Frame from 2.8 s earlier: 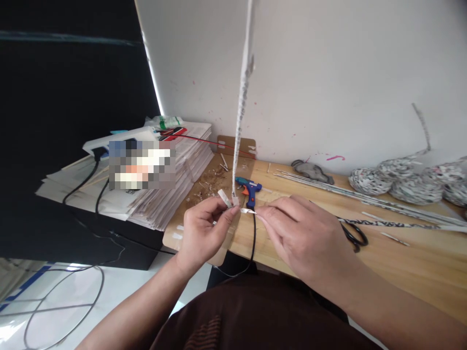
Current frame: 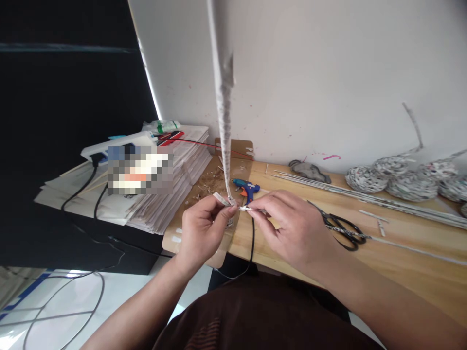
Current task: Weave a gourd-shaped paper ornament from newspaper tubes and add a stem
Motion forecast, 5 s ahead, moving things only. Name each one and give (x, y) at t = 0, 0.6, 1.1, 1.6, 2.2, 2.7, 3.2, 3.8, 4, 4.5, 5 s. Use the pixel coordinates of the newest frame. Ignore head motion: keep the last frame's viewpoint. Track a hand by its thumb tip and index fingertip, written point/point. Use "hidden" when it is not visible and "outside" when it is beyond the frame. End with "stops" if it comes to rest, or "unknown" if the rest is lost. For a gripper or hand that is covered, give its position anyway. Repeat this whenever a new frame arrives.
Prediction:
woven newspaper gourd with long stem: (230, 202) (231, 200) (233, 202) (237, 203) (238, 203) (235, 204) (232, 204) (231, 222) (226, 220) (215, 216) (205, 212)
long printed newspaper tube: hidden hidden hidden hidden hidden hidden hidden (386, 233) hidden (341, 193) (313, 191)
left hand: (234, 208)/(235, 203) (234, 209)/(236, 204) (235, 209)/(237, 206) (235, 208)/(237, 209) (237, 209)/(238, 209) (237, 210)/(237, 204) (235, 211)/(235, 204) (236, 208)/(234, 207) (229, 203)/(228, 202) (204, 199)/(203, 199) (200, 199)/(199, 199)
right hand: (255, 210)/(250, 211) (257, 212)/(247, 211) (254, 210)/(255, 213) (254, 210)/(253, 214) (255, 212)/(255, 212) (257, 212)/(258, 217) (259, 212)/(258, 219) (258, 213)/(253, 219) (265, 208)/(261, 210) (284, 194)/(281, 198) (248, 196)/(255, 206)

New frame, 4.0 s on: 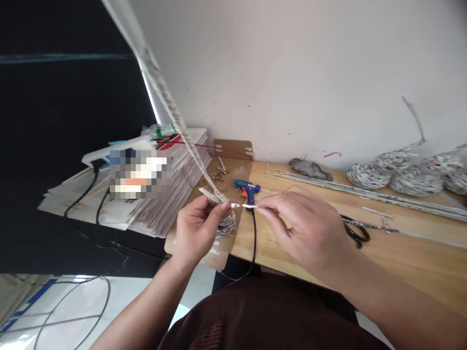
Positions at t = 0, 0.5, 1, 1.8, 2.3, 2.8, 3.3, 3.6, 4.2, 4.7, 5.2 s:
woven newspaper gourd with long stem: (226, 222) (215, 218) (205, 214) (204, 220) (210, 221) (211, 220) (214, 220) (214, 220) (208, 219) (195, 216) (202, 215)
long printed newspaper tube: hidden (339, 193) (311, 191) stops
blue hot glue gun: (249, 189) (249, 189) (248, 188) (267, 214) (261, 221) (259, 227) (267, 223) (266, 224) (260, 231) (248, 193) (239, 186)
left hand: (229, 205)/(228, 204) (203, 202)/(203, 202) (199, 202)/(198, 201) (204, 202)/(205, 202) (210, 201)/(210, 202) (212, 206)/(213, 203) (214, 205)/(216, 204) (214, 205)/(217, 203) (208, 201)/(210, 203) (187, 199)/(187, 200) (197, 199)/(196, 201)
right hand: (264, 209)/(261, 211) (285, 193)/(282, 197) (249, 197)/(256, 206) (275, 232)/(271, 244) (266, 239)/(271, 252) (265, 243)/(264, 245) (271, 244)/(273, 251) (271, 244)/(272, 250) (274, 240)/(269, 225) (250, 189)/(250, 202) (243, 183)/(238, 195)

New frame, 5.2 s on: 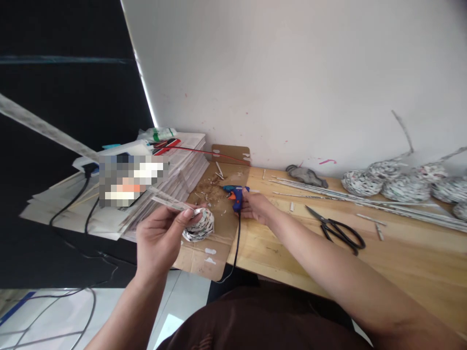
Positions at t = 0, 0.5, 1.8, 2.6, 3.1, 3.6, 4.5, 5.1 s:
woven newspaper gourd with long stem: (199, 225) (213, 224) (219, 231) (222, 228) (224, 214) (224, 215) (235, 218) (231, 209)
long printed newspaper tube: (332, 200) (348, 202) hidden hidden hidden hidden hidden hidden
left hand: (195, 208)/(193, 209) (213, 210)/(211, 209) (222, 212)/(221, 211) (229, 217)/(229, 211) (232, 218)/(232, 214) (232, 220)/(231, 216) (237, 222)/(240, 222) (236, 218)/(237, 214)
right hand: (240, 189)/(235, 201) (287, 195)/(284, 196) (255, 217)/(250, 220) (259, 217)/(250, 223) (258, 219)/(251, 223) (256, 219)/(252, 227) (253, 221)/(249, 226) (253, 218)/(242, 213)

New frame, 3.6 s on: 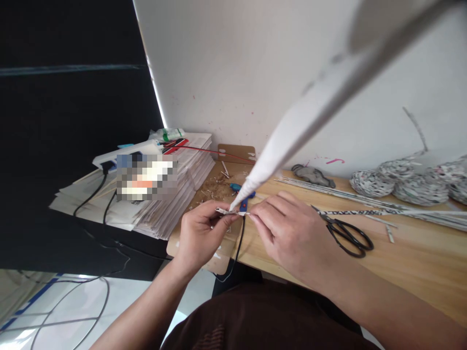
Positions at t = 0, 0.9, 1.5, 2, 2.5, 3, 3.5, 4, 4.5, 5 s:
woven newspaper gourd with long stem: (229, 211) (240, 214) (236, 205) (237, 207) (244, 210) (240, 201) (247, 208) (242, 202) (249, 237) (261, 251)
left hand: (236, 215)/(236, 211) (241, 218)/(244, 218) (241, 214)/(241, 210) (241, 215)/(245, 209) (242, 218)/(245, 218) (246, 210)/(245, 209) (247, 216)/(248, 219) (245, 209)/(245, 208) (269, 204)/(263, 204) (279, 213)/(270, 217)
right hand: (260, 214)/(255, 222) (257, 217)/(253, 221) (257, 214)/(247, 209) (252, 213)/(247, 220) (255, 217)/(251, 225) (254, 213)/(249, 205) (255, 214)/(249, 223) (258, 205)/(251, 205) (270, 212)/(266, 210) (283, 211)/(284, 218)

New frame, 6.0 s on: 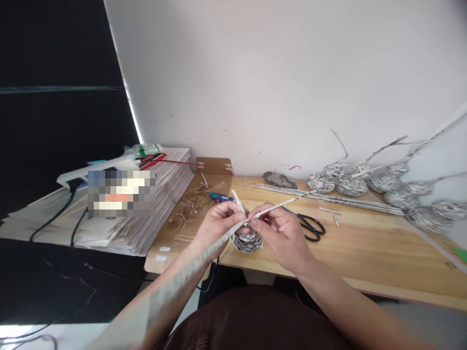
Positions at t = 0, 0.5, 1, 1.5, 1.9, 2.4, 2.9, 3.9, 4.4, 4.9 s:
woven newspaper gourd with long stem: (247, 237) (257, 240) (264, 242) (262, 249) (262, 250) (266, 254) (261, 254) (252, 236) stops
long printed newspaper tube: (332, 186) (348, 194) (359, 189) (354, 197) (352, 199) (340, 170) (359, 159) (162, 232) (167, 240) (170, 237)
left hand: (248, 214)/(242, 215) (256, 210)/(251, 209) (263, 216)/(255, 213) (261, 214)/(254, 215) (262, 217)/(253, 217) (265, 228)/(258, 224) (268, 245)/(265, 235) (258, 202)/(248, 206) stops
right hand: (248, 220)/(251, 219) (253, 213)/(258, 214) (256, 212)/(260, 214) (260, 211)/(259, 214) (261, 212)/(259, 211) (264, 219)/(266, 220) (263, 238)/(265, 235) (263, 204)/(255, 203) (262, 199)/(263, 210) (267, 205)/(262, 205)

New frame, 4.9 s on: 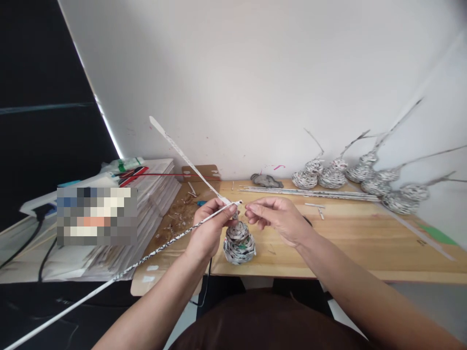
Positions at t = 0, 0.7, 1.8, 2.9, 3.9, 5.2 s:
woven newspaper gourd with long stem: (239, 242) (238, 240) (244, 264) (247, 232) (247, 237) (249, 244)
long printed newspaper tube: (150, 257) (148, 288) (177, 292) (192, 275) (162, 258) (181, 202)
left hand: (239, 206)/(232, 210) (247, 210)/(237, 212) (239, 215)/(234, 214) (249, 219)/(245, 213) (245, 213)/(241, 214) (250, 213)/(243, 210)
right hand: (249, 209)/(245, 209) (241, 212)/(243, 213) (244, 216)/(244, 219) (246, 214)/(246, 223) (247, 211)/(252, 217) (250, 207)/(253, 213)

